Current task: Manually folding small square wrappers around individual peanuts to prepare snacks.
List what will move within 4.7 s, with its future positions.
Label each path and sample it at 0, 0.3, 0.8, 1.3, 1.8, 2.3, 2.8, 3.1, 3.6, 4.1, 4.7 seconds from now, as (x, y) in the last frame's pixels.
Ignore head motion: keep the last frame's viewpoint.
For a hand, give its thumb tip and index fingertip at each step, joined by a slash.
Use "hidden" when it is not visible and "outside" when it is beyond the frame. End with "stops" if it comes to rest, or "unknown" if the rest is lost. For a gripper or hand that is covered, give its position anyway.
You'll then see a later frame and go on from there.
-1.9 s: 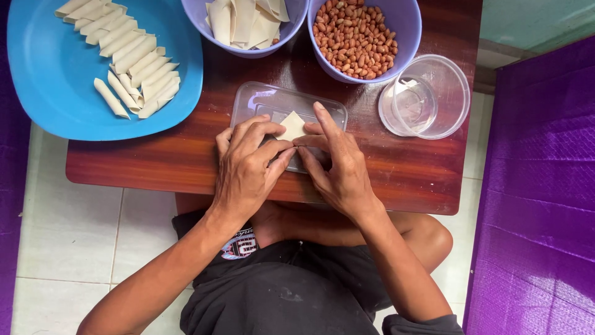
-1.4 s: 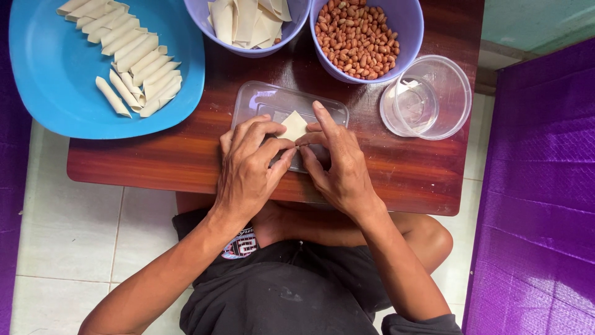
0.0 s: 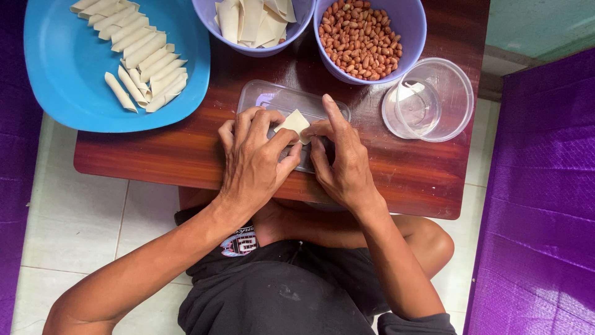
small square dough wrapper: (295, 126) (295, 126) (294, 124) (293, 125) (295, 122) (297, 121) (299, 119) (297, 116) (296, 113) (296, 110) (284, 111)
left hand: (297, 145)/(292, 141) (296, 143)/(292, 140) (294, 144)/(293, 140) (295, 143)/(293, 139) (298, 136)/(292, 135) (295, 136)/(291, 132) (293, 134)/(294, 128) (293, 130)/(292, 126) (295, 127)/(291, 124) (294, 121)/(289, 118) (279, 120)/(272, 113)
right hand: (316, 141)/(327, 98) (307, 147)/(320, 106) (305, 142)/(313, 105) (311, 146)/(321, 104) (305, 140)/(315, 99) (303, 135)/(314, 99) (305, 134)/(319, 89) (304, 132)/(313, 94) (305, 129)/(317, 81) (304, 121)/(315, 74) (296, 116)/(301, 74)

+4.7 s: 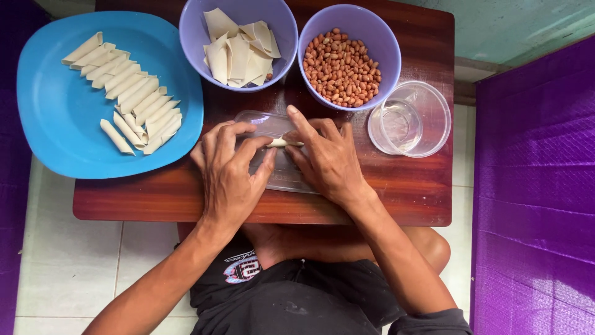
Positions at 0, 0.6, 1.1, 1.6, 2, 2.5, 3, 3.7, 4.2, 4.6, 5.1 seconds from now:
small square dough wrapper: (278, 142) (285, 150) (302, 169) (355, 155) (374, 143) (375, 148) (370, 158) (372, 162) (367, 159) stops
left hand: (274, 150)/(267, 145) (295, 155)/(304, 165) (312, 166)/(309, 181) (360, 157)/(356, 171) (377, 143)/(373, 155) (377, 146)/(371, 163) (371, 153)/(357, 176) (374, 158)/(364, 179) (368, 156)/(359, 178) stops
right hand: (289, 145)/(291, 109) (294, 156)/(330, 133) (320, 176)/(363, 131) (401, 160)/(425, 137) (381, 163)/(407, 142) (394, 172)/(416, 144) (388, 172)/(386, 160) (393, 181)/(387, 166) (395, 188)/(384, 169) (397, 180)/(387, 150) (403, 184)/(388, 151)

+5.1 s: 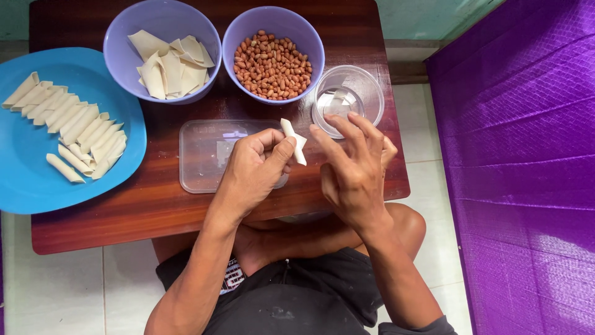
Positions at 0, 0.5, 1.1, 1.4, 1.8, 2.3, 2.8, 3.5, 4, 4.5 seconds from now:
small square dough wrapper: (294, 141) (282, 139) (132, 157) (12, 156) (40, 166) (46, 166) (52, 164) (51, 169) (56, 168) (58, 167)
left hand: (294, 138)/(292, 161) (285, 141)/(285, 152) (140, 157)/(150, 164) (35, 155)/(49, 168) (49, 162)/(56, 180) (48, 163)/(45, 177) (48, 155)/(48, 163) (42, 154)/(36, 153) (42, 154)/(38, 147) (42, 151)/(38, 144)
right hand: (337, 158)/(312, 129) (316, 163)/(317, 112) (179, 176)/(164, 121) (120, 162)/(81, 112) (99, 161)/(46, 113) (96, 162)/(47, 121) (101, 163)/(51, 127) (99, 161)/(52, 126) stops

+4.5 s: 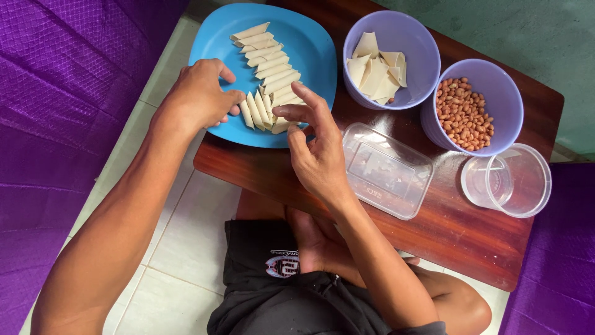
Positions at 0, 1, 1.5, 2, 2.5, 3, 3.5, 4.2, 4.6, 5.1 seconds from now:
small square dough wrapper: hidden hidden hidden hidden (423, 60) (415, 184) (396, 174) (397, 172) (395, 171) (391, 167)
left hand: (240, 92)/(233, 83) (239, 93)/(230, 82) (374, 114)/(377, 102) (383, 61)/(390, 60) (411, 64)/(409, 68) (410, 183)/(420, 161) (393, 165)/(394, 162) (395, 165)/(396, 161) (395, 162)/(394, 160) (390, 160)/(390, 151)
right hand: (298, 131)/(293, 86) (312, 134)/(313, 88) (393, 135)/(405, 150) (439, 103)/(423, 129) (450, 122)/(462, 118) (424, 190)/(485, 164) (407, 186)/(447, 157) (412, 186)/(450, 162) (408, 189)/(446, 163) (425, 196)/(463, 179)

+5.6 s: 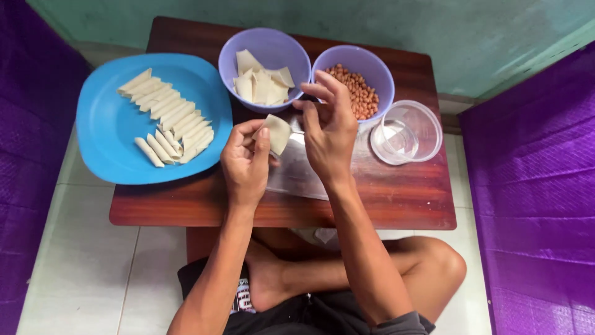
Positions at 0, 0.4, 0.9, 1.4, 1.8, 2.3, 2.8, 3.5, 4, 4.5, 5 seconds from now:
small square dough wrapper: (275, 134) (299, 147) (327, 161) (320, 169) (319, 171) (318, 167) (320, 169) (326, 166) (324, 168) (320, 168) (324, 170)
left hand: (265, 131)/(266, 124) (290, 133)/(287, 130) (326, 157)/(329, 133) (325, 163)/(322, 159) (329, 164)/(327, 162) (320, 157)/(321, 157) (325, 164)/(323, 163) (317, 158)/(322, 159) (321, 160)/(319, 167) (326, 161)/(327, 161) (325, 165)/(328, 164)
right hand: (309, 101)/(319, 72) (323, 169)/(331, 135) (335, 170)/(361, 131) (332, 169)/(355, 132) (330, 168)/(359, 132) (323, 177)/(357, 132) (332, 171)/(361, 135) (324, 174)/(357, 135) (333, 172)/(363, 137) (329, 175)/(360, 137) (332, 170)/(357, 139)

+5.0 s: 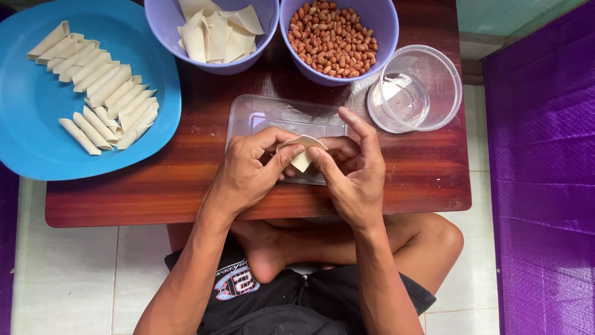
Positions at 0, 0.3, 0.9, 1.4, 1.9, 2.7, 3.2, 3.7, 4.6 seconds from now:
left hand: (301, 147)/(306, 145) (303, 152)/(309, 152) (304, 153)/(306, 155) (294, 139)/(283, 161) (304, 150)/(296, 148) (292, 138)/(303, 138) (291, 141)/(304, 137) (297, 146)/(300, 150) (303, 153)/(301, 139)
right hand: (312, 152)/(345, 109) (315, 152)/(348, 110) (316, 152)/(349, 110) (316, 157)/(356, 111) (319, 152)/(356, 110) (320, 148)/(349, 109) (300, 158)/(335, 107) (321, 149)/(344, 108) (317, 152)/(353, 113)

